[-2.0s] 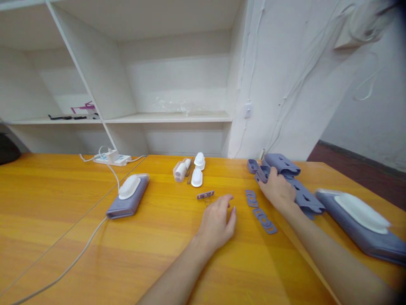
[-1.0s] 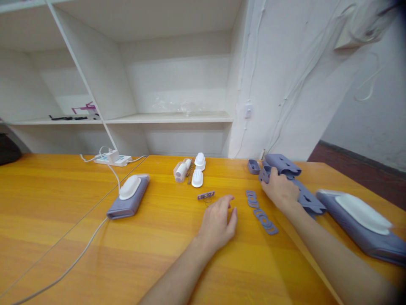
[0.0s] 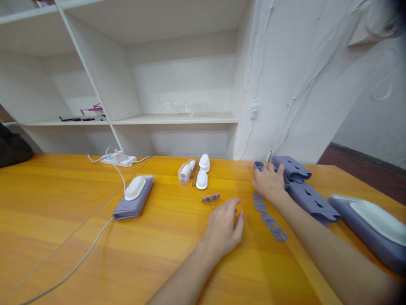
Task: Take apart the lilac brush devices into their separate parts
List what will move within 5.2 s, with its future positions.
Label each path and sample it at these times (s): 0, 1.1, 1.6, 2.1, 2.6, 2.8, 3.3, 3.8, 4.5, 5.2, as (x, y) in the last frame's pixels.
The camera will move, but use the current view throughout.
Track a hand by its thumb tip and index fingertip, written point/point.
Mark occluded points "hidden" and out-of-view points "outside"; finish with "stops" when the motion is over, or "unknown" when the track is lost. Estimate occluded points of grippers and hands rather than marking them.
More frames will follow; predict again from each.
lilac oval housing: hidden hidden (270, 176) (272, 177) (272, 176) (272, 176) (272, 174) (264, 198) (273, 188) (279, 192)
lilac oval housing: (259, 166) (264, 166) (268, 169) stops
right hand: (257, 176)/(258, 172) (261, 174)/(262, 173) (270, 177)/(279, 175) (272, 182)/(280, 181) (276, 182)/(283, 181) (275, 182)/(283, 181) (274, 179)/(280, 176) (263, 201)/(266, 195) (270, 196)/(272, 185) (275, 195)/(277, 188)

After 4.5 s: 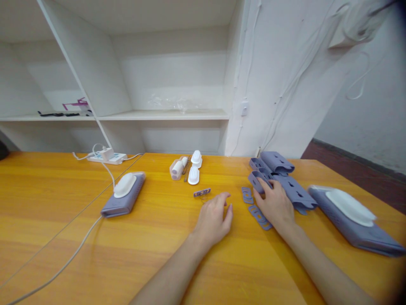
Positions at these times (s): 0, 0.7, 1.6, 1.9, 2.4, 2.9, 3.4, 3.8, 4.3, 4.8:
lilac oval housing: (259, 180) (264, 184) (273, 184) stops
lilac oval housing: (266, 172) (266, 172) (270, 172) (274, 174) (270, 175) (265, 175) (273, 177) stops
flat lilac plate: (256, 213) (256, 213) (256, 213) (256, 213) (256, 213) (256, 213) (256, 213) (256, 213) (253, 210) (247, 203)
lilac plate with metal fittings: (202, 193) (202, 193) (202, 193) (202, 193) (202, 193) (202, 193) (215, 194) (226, 195) (200, 192) (202, 189)
left hand: (230, 208)/(231, 197) (230, 208)/(232, 198) (230, 208)/(231, 198) (230, 208)/(232, 198) (230, 209)/(231, 198) (230, 208)/(231, 198) (217, 198)/(217, 195) (218, 205)/(221, 200) (228, 205)/(222, 205) (230, 207)/(223, 208)
right hand: (257, 189)/(259, 179) (261, 188)/(263, 181) (265, 178)/(271, 179) (272, 175)/(278, 173) (266, 177)/(272, 176) (262, 174)/(264, 170) (246, 200)/(247, 200) (246, 200)/(246, 188) (251, 205)/(254, 209) (248, 209)/(247, 206)

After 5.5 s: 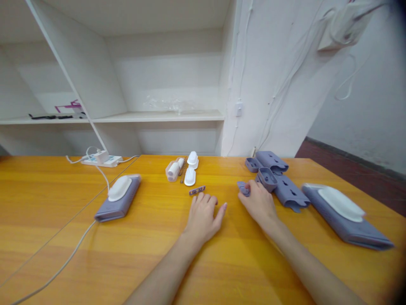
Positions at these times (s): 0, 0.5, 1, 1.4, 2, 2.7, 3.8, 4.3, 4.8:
flat lilac plate: (242, 187) (244, 185) (242, 179) (240, 177) (243, 182) (242, 181) (242, 169) stops
flat lilac plate: (244, 190) (244, 185) (242, 180) (240, 177) (243, 182) (242, 181) (241, 169) hidden hidden
lilac plate with metal fittings: (197, 191) (197, 191) (197, 191) (197, 191) (197, 191) (197, 191) (197, 191) (213, 192) (224, 188)
left hand: (224, 206)/(218, 208) (224, 205)/(219, 209) (223, 205)/(219, 209) (223, 205)/(219, 209) (222, 205)/(219, 209) (221, 206)/(219, 209) (221, 205)/(218, 209) (222, 218)/(226, 217) (209, 202)/(214, 189)
right hand: (245, 191)/(247, 189) (244, 192)/(246, 192) (244, 185)/(246, 186) (241, 182)/(244, 182) (239, 194)/(242, 190) (232, 191)/(239, 188) (232, 176)/(238, 177) (219, 183)/(217, 186) (226, 195)/(226, 187)

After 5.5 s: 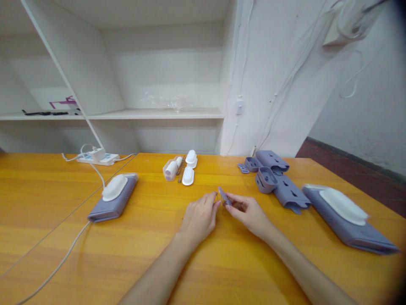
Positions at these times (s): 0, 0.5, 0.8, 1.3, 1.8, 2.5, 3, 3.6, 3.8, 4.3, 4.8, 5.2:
lilac plate with metal fittings: (224, 197) (246, 186) (246, 183) (249, 184) stops
small metal springs: (217, 198) (216, 200) (215, 200) (211, 193) (188, 176) (184, 162) (181, 174) stops
left hand: (217, 203)/(217, 197) (220, 203)/(211, 199) (220, 203)/(212, 202) (203, 202)/(201, 188) (185, 182)/(188, 175) (182, 163)/(181, 163) (179, 165)/(171, 159) (176, 169)/(168, 162) (176, 167)/(167, 161) (182, 156)/(174, 151) (182, 159)/(173, 151) (159, 167)/(148, 157)
right hand: (226, 205)/(220, 195) (250, 189)/(248, 182) (246, 192)/(247, 192) (243, 195)/(245, 192) (243, 194)/(243, 195) stops

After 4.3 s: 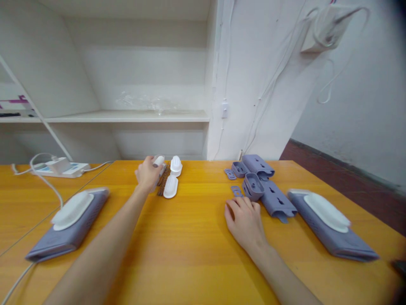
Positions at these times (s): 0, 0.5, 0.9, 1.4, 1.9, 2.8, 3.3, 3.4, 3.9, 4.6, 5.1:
lilac brush device with white bristle pad: (70, 224) (70, 224) (70, 224) (83, 219) (99, 231) (208, 253) (209, 254) (209, 253) (197, 240) (202, 259) (199, 259)
clear plastic cap: hidden hidden hidden hidden hidden (236, 252) (239, 256) (239, 255) (242, 234) stops
white roller: hidden hidden hidden hidden hidden (233, 254) (237, 257) (236, 257) (222, 237) (232, 259) (229, 261)
white charging cable: (16, 286) (16, 286) (16, 286) outside outside stops
left hand: (163, 164)/(154, 158) (164, 167)/(153, 159) (132, 179)/(119, 168) (90, 203)/(76, 201) (113, 217)/(100, 207) (204, 282)/(193, 224) (201, 285)/(191, 221) (201, 283)/(192, 222) (193, 264)/(186, 221) (197, 291)/(191, 234) (190, 286)/(187, 235)
right hand: (228, 206)/(226, 206) (228, 206)/(226, 205) (229, 207)/(227, 206) (230, 208)/(228, 206) (230, 211)/(227, 208) (224, 274)/(221, 224) (228, 287)/(222, 228) (227, 284)/(222, 229) (237, 246)/(238, 212) (229, 275)/(226, 226) (219, 281)/(220, 234)

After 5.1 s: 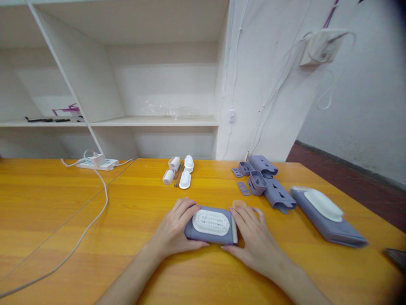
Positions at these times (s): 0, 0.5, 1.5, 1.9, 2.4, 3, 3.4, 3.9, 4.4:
lilac brush device with white bristle pad: (211, 226) (210, 230) (206, 227) (201, 215) (194, 206) (199, 211) stops
white roller: (234, 229) (237, 233) (236, 227) (237, 215) (231, 221) stops
lilac oval housing: (258, 180) (258, 180) (258, 180) (258, 180) (258, 180) (251, 170) (242, 163) stops
left hand: (205, 243)/(203, 208) (205, 248)/(201, 210) (204, 248)/(198, 209) (199, 235)/(192, 203) (193, 220)/(185, 199) (197, 225)/(190, 202) stops
right hand: (226, 245)/(227, 212) (228, 253)/(231, 221) (229, 245)/(237, 216) (234, 222)/(244, 209) (241, 210)/(242, 199) (253, 179)/(256, 180) (244, 166)/(246, 168) (244, 166)/(247, 167) (240, 165)/(244, 165)

